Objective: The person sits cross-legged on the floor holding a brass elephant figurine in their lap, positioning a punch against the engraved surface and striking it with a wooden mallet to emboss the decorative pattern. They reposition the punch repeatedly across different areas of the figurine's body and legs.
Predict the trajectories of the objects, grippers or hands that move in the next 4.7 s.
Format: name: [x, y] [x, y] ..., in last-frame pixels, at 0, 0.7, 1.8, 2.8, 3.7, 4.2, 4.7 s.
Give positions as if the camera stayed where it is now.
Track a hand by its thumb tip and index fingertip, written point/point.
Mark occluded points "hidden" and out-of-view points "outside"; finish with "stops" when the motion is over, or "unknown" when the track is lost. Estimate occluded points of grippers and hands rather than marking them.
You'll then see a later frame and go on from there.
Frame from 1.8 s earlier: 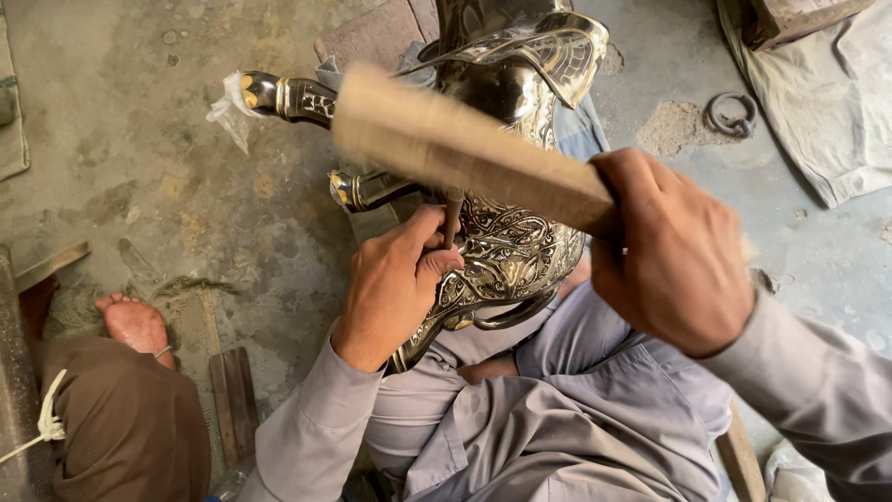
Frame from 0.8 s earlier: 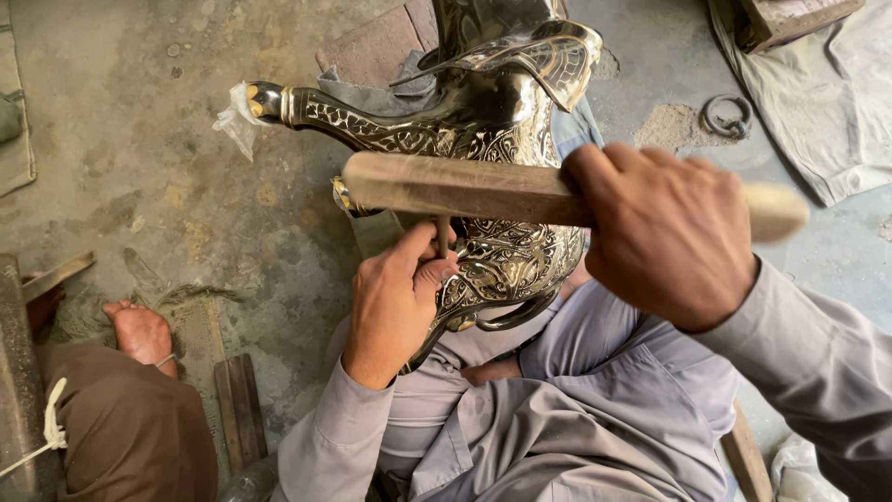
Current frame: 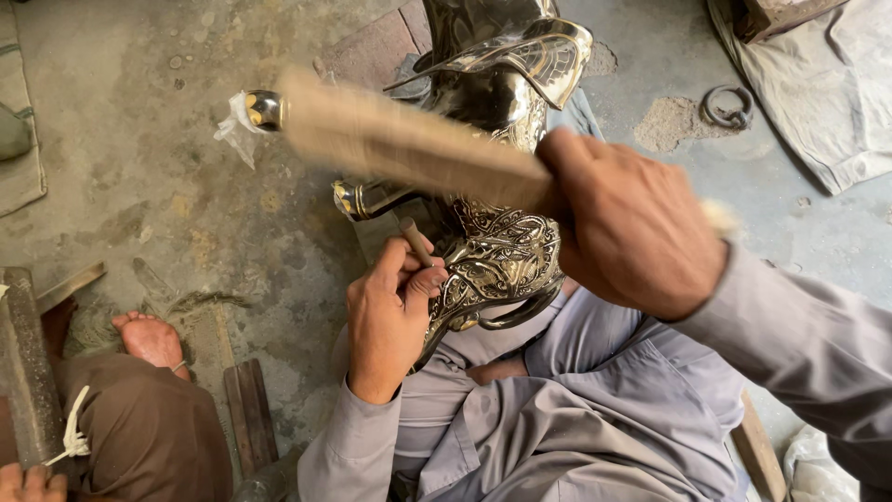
wooden mallet stick: [509, 170] [549, 202] [561, 211] [513, 195] [543, 208] [545, 244] [567, 274]
small metal punch: [420, 248] [423, 255] [430, 269] [429, 272] [437, 278] [448, 286] hidden
left hand: [442, 260]/[426, 251] [441, 266]/[424, 256] [447, 277]/[432, 265] [446, 283]/[432, 277] [448, 290]/[437, 268] [451, 299]/[445, 273] [444, 304]/[460, 274]
right hand: [576, 198]/[573, 182] [579, 196]/[572, 186] [589, 197]/[589, 193] [565, 251]/[569, 216] [580, 264]/[587, 226] [604, 271]/[595, 235] [611, 305]/[603, 263]

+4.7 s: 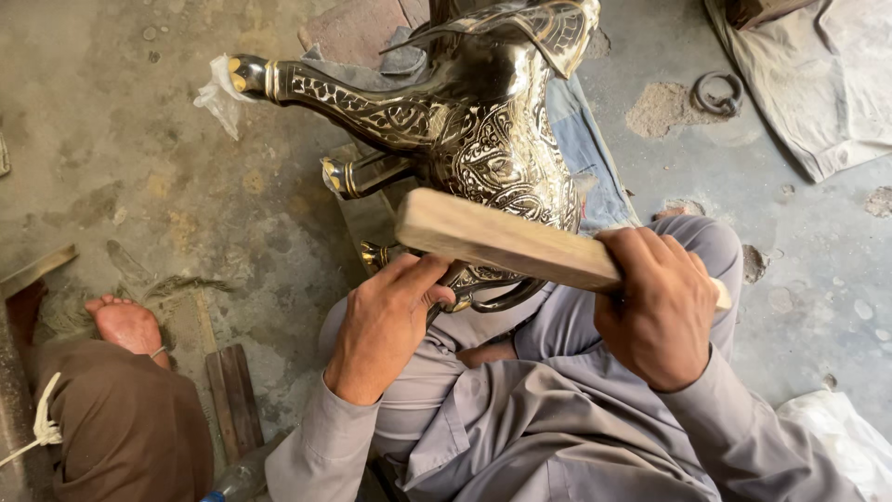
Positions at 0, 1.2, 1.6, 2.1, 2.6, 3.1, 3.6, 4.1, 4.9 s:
wooden mallet stick: [560, 257] [582, 239] [592, 240] [578, 272] [706, 273] [723, 328] [702, 356] [826, 243] outside
small metal punch: hidden [446, 272] [446, 271] [404, 287] [359, 305] [324, 398] [369, 334] [390, 225] [427, 212]
left hand: [435, 286]/[452, 255] [449, 281]/[443, 251] [447, 281]/[443, 250] [445, 286]/[451, 254] [387, 304]/[375, 297] [350, 398]/[326, 382] [390, 330]/[371, 321] [403, 216]/[391, 225] [446, 204]/[437, 216]
right hand: [603, 289]/[597, 246] [592, 284]/[608, 231] [586, 285]/[614, 238] [620, 296]/[607, 251] [674, 321]/[707, 296] [690, 322]/[717, 332] [664, 350]/[700, 325] [777, 266]/[844, 196] [458, 126]/[468, 66]

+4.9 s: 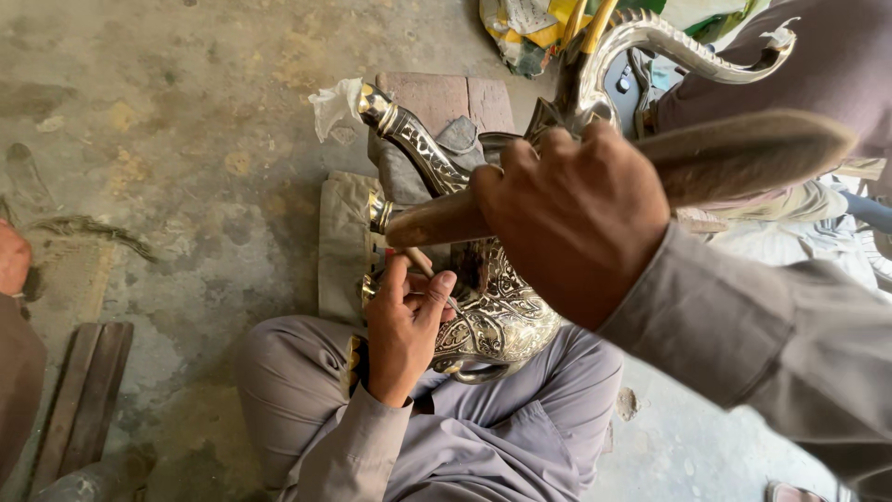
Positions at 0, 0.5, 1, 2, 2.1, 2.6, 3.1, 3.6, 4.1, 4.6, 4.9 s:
wooden mallet stick: [613, 179] [625, 192] [597, 211] [655, 241] [573, 221] [632, 256] [633, 251] [608, 245] [645, 265] [615, 246] [669, 280]
small metal punch: [428, 272] [444, 276] [448, 283] [449, 291] [450, 289] [454, 293] [458, 295] [460, 295] [466, 298] [466, 298] [473, 300]
left hand: [449, 273]/[433, 279] [463, 285]/[451, 275] [464, 290]/[455, 279] [466, 298]/[459, 287] [469, 299]/[456, 290] [475, 304]/[461, 297] [477, 310]/[461, 304] [478, 311]/[467, 301] [482, 313]/[472, 303] [479, 311]/[467, 300] [487, 308]/[475, 294]
right hand: [508, 224]/[534, 189] [536, 210]/[545, 184] [586, 209]/[552, 159] [577, 239]/[556, 200] [593, 220]/[549, 162] [617, 253]/[576, 209] [631, 253]/[580, 216] [624, 258]/[594, 209] [638, 266]/[590, 225] [634, 265]/[608, 201] [652, 282]/[603, 239]

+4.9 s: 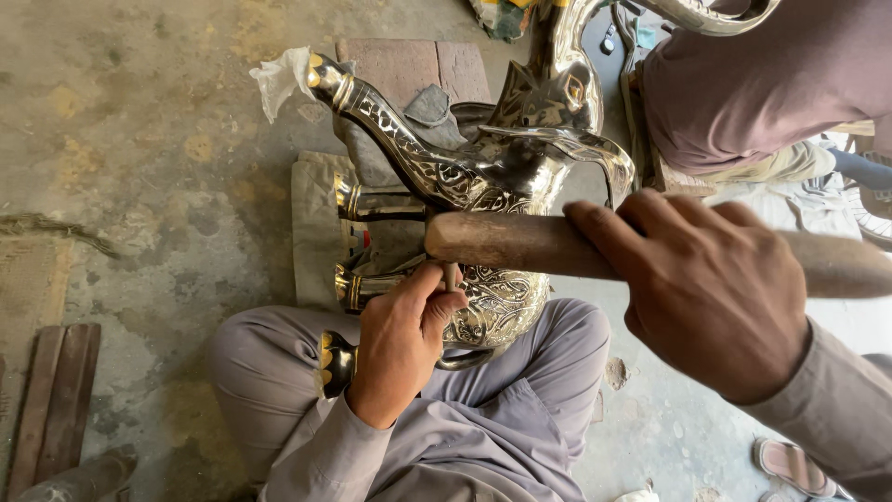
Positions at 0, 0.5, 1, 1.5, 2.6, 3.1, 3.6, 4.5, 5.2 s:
wooden mallet stick: [655, 251] [594, 244] [521, 365] [105, 412] [397, 448] [633, 270] [642, 269] [648, 287] [604, 308]
small metal punch: [452, 282] [446, 283] [436, 285] [427, 286] [432, 281] [439, 283] [444, 295] [448, 308] hidden
left hand: [466, 289]/[453, 275] [462, 296]/[444, 278] [456, 313]/[445, 299] [447, 302]/[430, 290] [456, 297]/[437, 287] [457, 290]/[439, 275] [459, 299]/[439, 294] [457, 309]/[445, 303] [431, 327]/[433, 317]
right hand: [637, 254]/[586, 211] [622, 255]/[605, 203] [554, 402]/[538, 320] [536, 428]/[537, 368] [576, 419]/[594, 382] [614, 261]/[579, 226] [620, 259]/[581, 227] [624, 269]/[586, 239] [617, 309]/[583, 269]

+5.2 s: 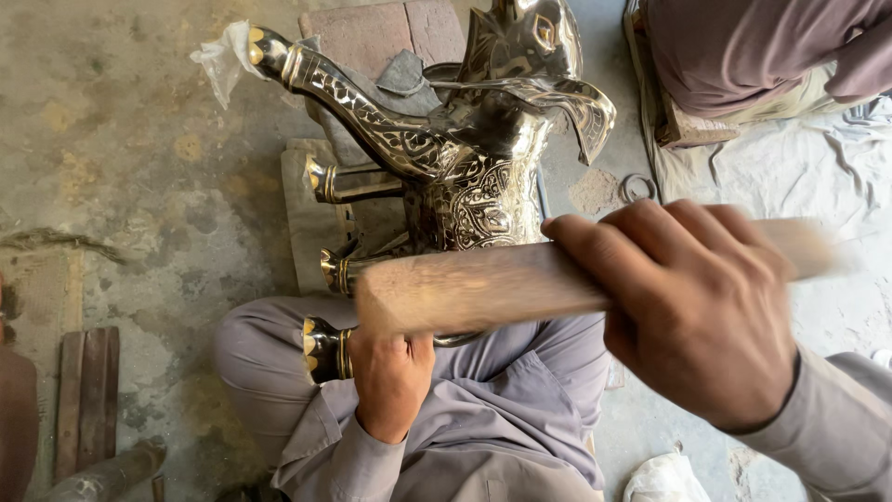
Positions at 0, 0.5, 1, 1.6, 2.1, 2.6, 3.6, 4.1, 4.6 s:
wooden mallet stick: [599, 273] [560, 277] [633, 292] [557, 278] [560, 164] [607, 140] [670, 161] [653, 172] [663, 174]
small metal punch: hidden hidden hidden hidden [407, 257] [431, 244] [452, 245] stops
left hand: [429, 307]/[429, 297] [439, 313]/[433, 304] [429, 328]/[425, 314] [387, 297]/[379, 288] [431, 252]/[409, 262] [455, 245]/[432, 249] [475, 251]/[453, 245] [476, 256]/[459, 245] [479, 259]/[459, 254]
right hand: [615, 272]/[571, 232] [592, 255]/[558, 216] [563, 285]/[524, 235] [603, 270]/[563, 213] [576, 158]/[517, 78] [574, 148]/[546, 112] [639, 169]/[612, 121] [658, 180]/[611, 128] [669, 199]/[658, 137]

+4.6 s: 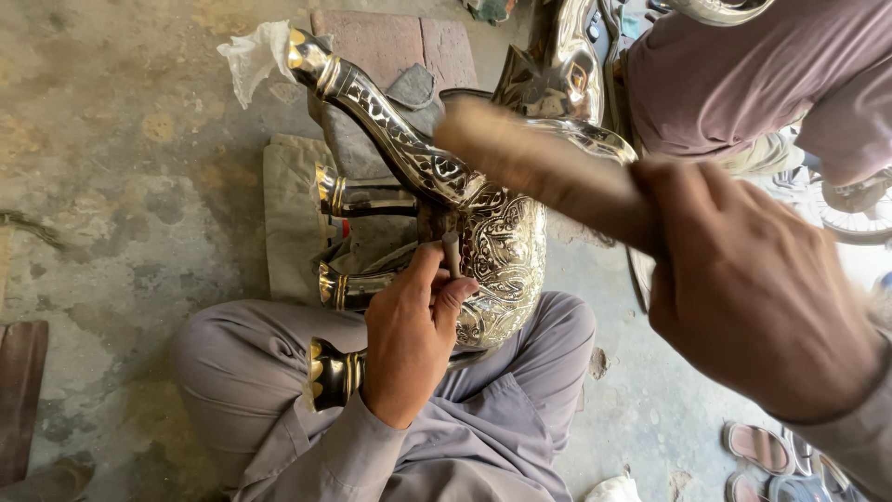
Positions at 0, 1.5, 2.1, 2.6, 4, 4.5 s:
wooden mallet stick: [655, 216] [633, 213] [661, 254] [624, 246] [520, 287] [493, 297]
small metal punch: [453, 261] [454, 246] [448, 279] [447, 285] hidden hidden
left hand: [474, 277]/[454, 271] [476, 264]/[449, 250] [462, 286]/[449, 277] [467, 296]/[450, 286] [434, 320]/[412, 324] [432, 325]/[410, 342]
right hand: [659, 239]/[654, 182] [642, 218]/[613, 172] [638, 247]/[608, 217] [634, 243]/[598, 207] [580, 292]/[544, 237] [561, 300]/[529, 250]

